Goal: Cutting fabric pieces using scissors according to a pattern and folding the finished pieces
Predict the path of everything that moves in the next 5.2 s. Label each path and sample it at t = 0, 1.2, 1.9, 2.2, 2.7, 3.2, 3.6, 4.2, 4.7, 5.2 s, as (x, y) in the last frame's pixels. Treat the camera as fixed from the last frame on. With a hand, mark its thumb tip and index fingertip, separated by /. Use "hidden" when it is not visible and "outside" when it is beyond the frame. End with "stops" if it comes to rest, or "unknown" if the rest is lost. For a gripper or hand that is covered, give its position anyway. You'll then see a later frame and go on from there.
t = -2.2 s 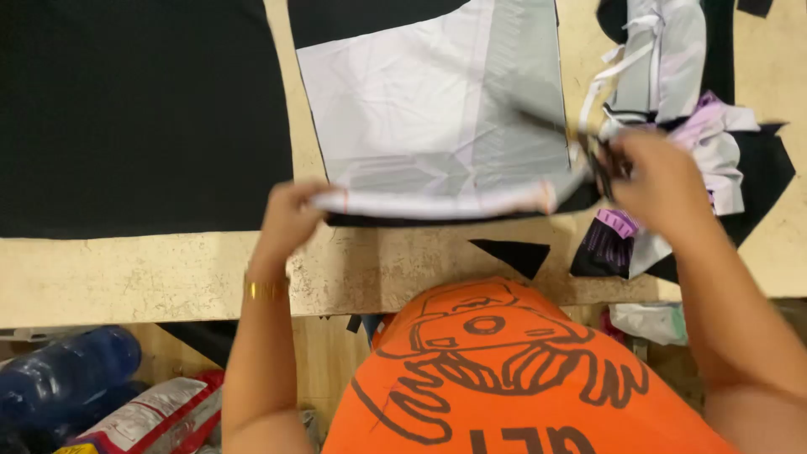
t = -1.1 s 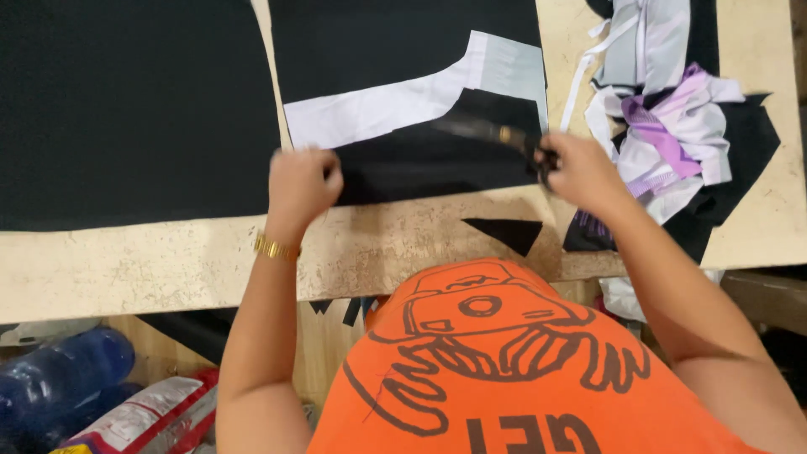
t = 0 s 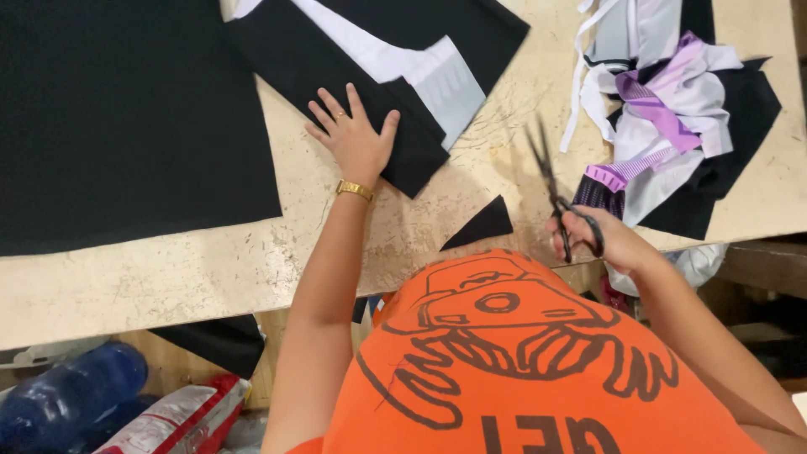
black tailor's scissors: (556, 199) (518, 132) (506, 108) (506, 113) (499, 100) (504, 124) (496, 173) (497, 174) (504, 132) (501, 125)
black fabric piece with white and grey pattern: (378, 76) (373, 85) (376, 86) (376, 88) (376, 86) (372, 104) (374, 132) (370, 135) (368, 125) (367, 128)
left hand: (398, 115)/(348, 87) (403, 135)/(358, 103) (404, 136)/(358, 102) (404, 135)/(358, 103) (403, 135)/(358, 102) (404, 166)/(363, 121) (393, 203)/(357, 153) (392, 203)/(356, 155) (374, 196)/(345, 142) (371, 194)/(345, 142)
right hand: (563, 212)/(553, 227) (509, 147)/(526, 163) (495, 130)/(519, 145) (494, 133)/(517, 147) (485, 117)/(509, 132) (498, 143)/(519, 165) (500, 184)/(510, 212) (500, 180)/(511, 212) (523, 155)/(549, 147) (525, 150)/(553, 125)

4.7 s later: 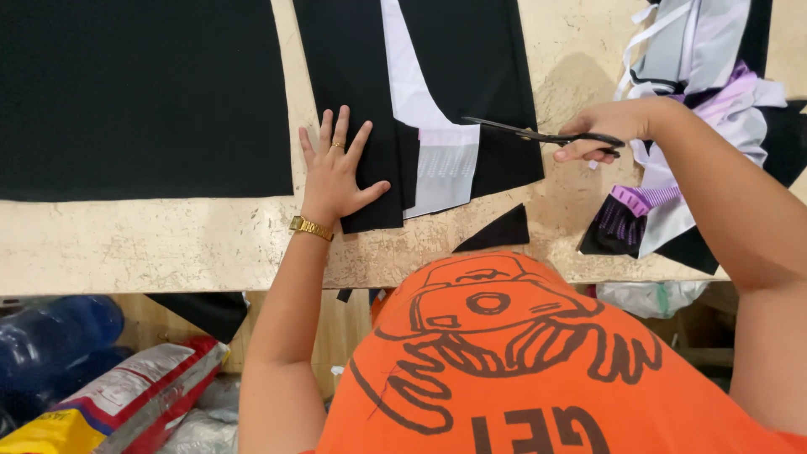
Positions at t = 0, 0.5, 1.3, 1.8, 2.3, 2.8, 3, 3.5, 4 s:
black tailor's scissors: (540, 136) (538, 128) (515, 145) (482, 143) (461, 146) (449, 138) (440, 121) (433, 106) (426, 87)
right hand: (556, 163)/(584, 158) (559, 158)/(593, 137) (529, 175)/(561, 174) (484, 170)/(512, 182) (462, 170)/(482, 195) (442, 153)/(459, 181) (432, 131)/(448, 165) (420, 116)/(439, 147) (412, 94)/(433, 128)

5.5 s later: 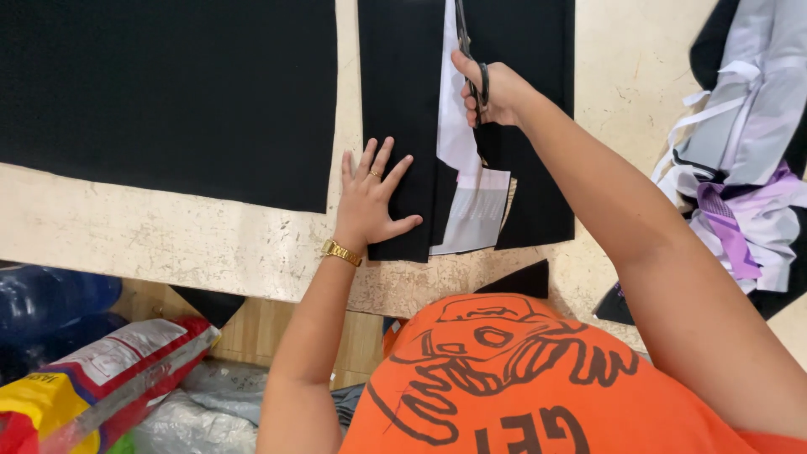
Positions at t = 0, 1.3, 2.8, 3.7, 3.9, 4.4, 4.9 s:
black tailor's scissors: (467, 53) (639, 151) (684, 176) stops
black fabric piece with white and grey pattern: (426, 132) (424, 129) (427, 129) (474, 151) (473, 155) (468, 161) (459, 163)
black fabric offcut: (530, 126) (530, 126) hidden (775, 241) stops
left hand: (423, 216)/(412, 157) (419, 212)/(408, 151) (423, 207)/(412, 150) (449, 168)/(437, 127) (451, 193)/(427, 156) (382, 157)/(389, 134) (384, 156)/(388, 150)
right hand: (451, 51)/(462, 93) (612, 181)/(626, 187) unknown

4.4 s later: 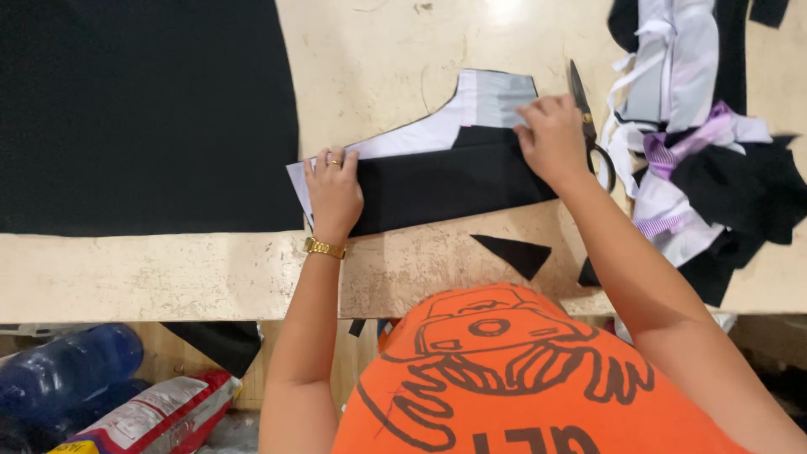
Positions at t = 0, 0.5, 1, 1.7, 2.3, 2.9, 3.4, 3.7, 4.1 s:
black fabric piece with white and grey pattern: (431, 166) (425, 170) (433, 182) (434, 189) (440, 185) (439, 183) (434, 162) (431, 161) (433, 171)
left hand: (353, 177)/(355, 155) (354, 175)/(357, 170) (370, 264)/(373, 263) (328, 206)/(322, 195) (303, 187)/(307, 186) (379, 289)/(375, 275) (342, 218)/(338, 207) (376, 242)/(372, 227) (371, 237)/(368, 228)
right hand: (519, 133)/(520, 109) (495, 140)/(498, 131) (516, 160)/(518, 151) (508, 112)/(498, 97) (533, 85)/(526, 83) (561, 241)/(551, 223) (543, 150)/(541, 138) (521, 195)/(517, 182) (517, 190)/(521, 184)

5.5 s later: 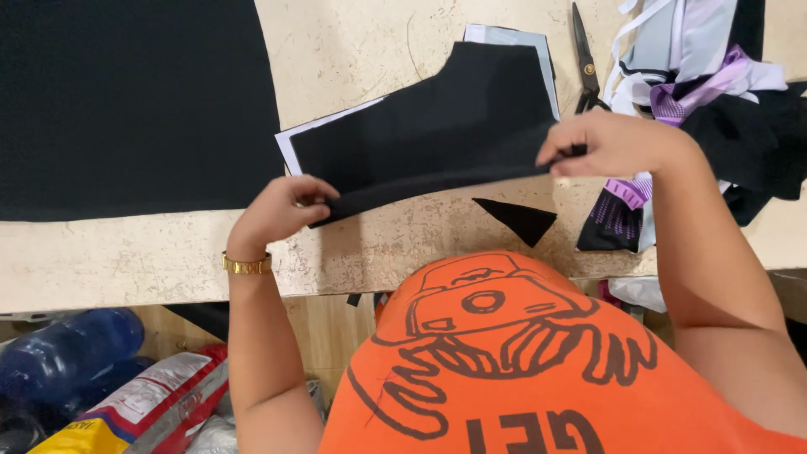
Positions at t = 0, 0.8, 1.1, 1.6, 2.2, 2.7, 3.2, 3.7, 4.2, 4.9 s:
black fabric piece with white and grey pattern: (431, 136) (433, 162) (434, 176) (435, 184) (432, 174) (432, 170) (428, 171) (429, 172) (429, 164) (430, 150)
left hand: (328, 209)/(338, 198) (300, 136)/(298, 129) (295, 160)/(297, 164) (384, 264)/(375, 242) (358, 215)/(357, 209) (383, 216)/(377, 193) (352, 208)/(339, 193) (363, 218)/(358, 204) (392, 198)/(389, 187) (420, 170)/(412, 164)
right hand: (555, 168)/(540, 163) (511, 55)/(507, 49) (545, 113)/(539, 109) (551, 220)/(546, 208) (552, 179)/(548, 173) (518, 192)/(513, 174) (512, 194)/(511, 180) (510, 194)/(509, 174) (511, 164)/(506, 150) (476, 157)/(477, 144)

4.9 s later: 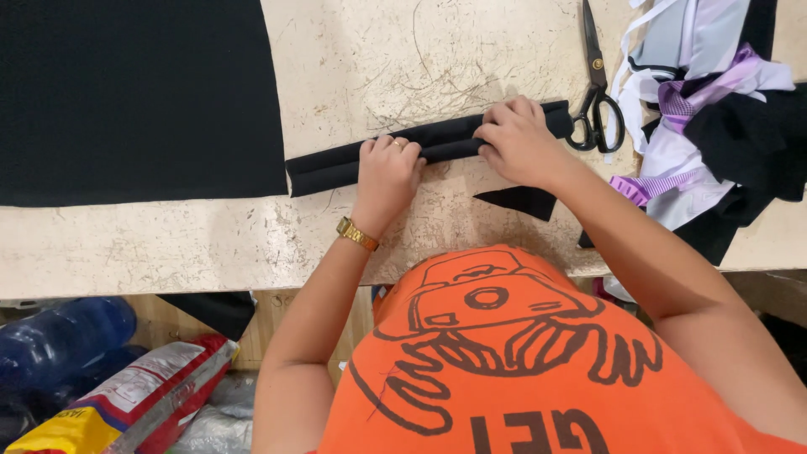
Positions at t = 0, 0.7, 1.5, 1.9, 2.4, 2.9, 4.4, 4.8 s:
black fabric piece with white and grey pattern: (435, 143) (432, 136) (369, 132) (428, 145) (462, 149) (445, 181) (444, 167) (448, 163)
white fabric strip: (632, 101) (632, 101) outside (436, 126) (462, 117) (475, 148) (441, 154) (448, 148)
left hand: (424, 162)/(416, 155) (434, 137)/(422, 135) (355, 133)/(386, 119) (418, 108)/(423, 123) (450, 131)/(470, 121) (489, 198)/(482, 173) (456, 183)/(441, 190) (450, 178)/(445, 163)
right hand: (481, 151)/(482, 137) (574, 105)/(578, 90) (631, 7)/outside (450, 123)/(445, 122) (480, 96)/(469, 93) (482, 127)/(471, 121) (445, 155)/(446, 150) (456, 146)/(456, 143)

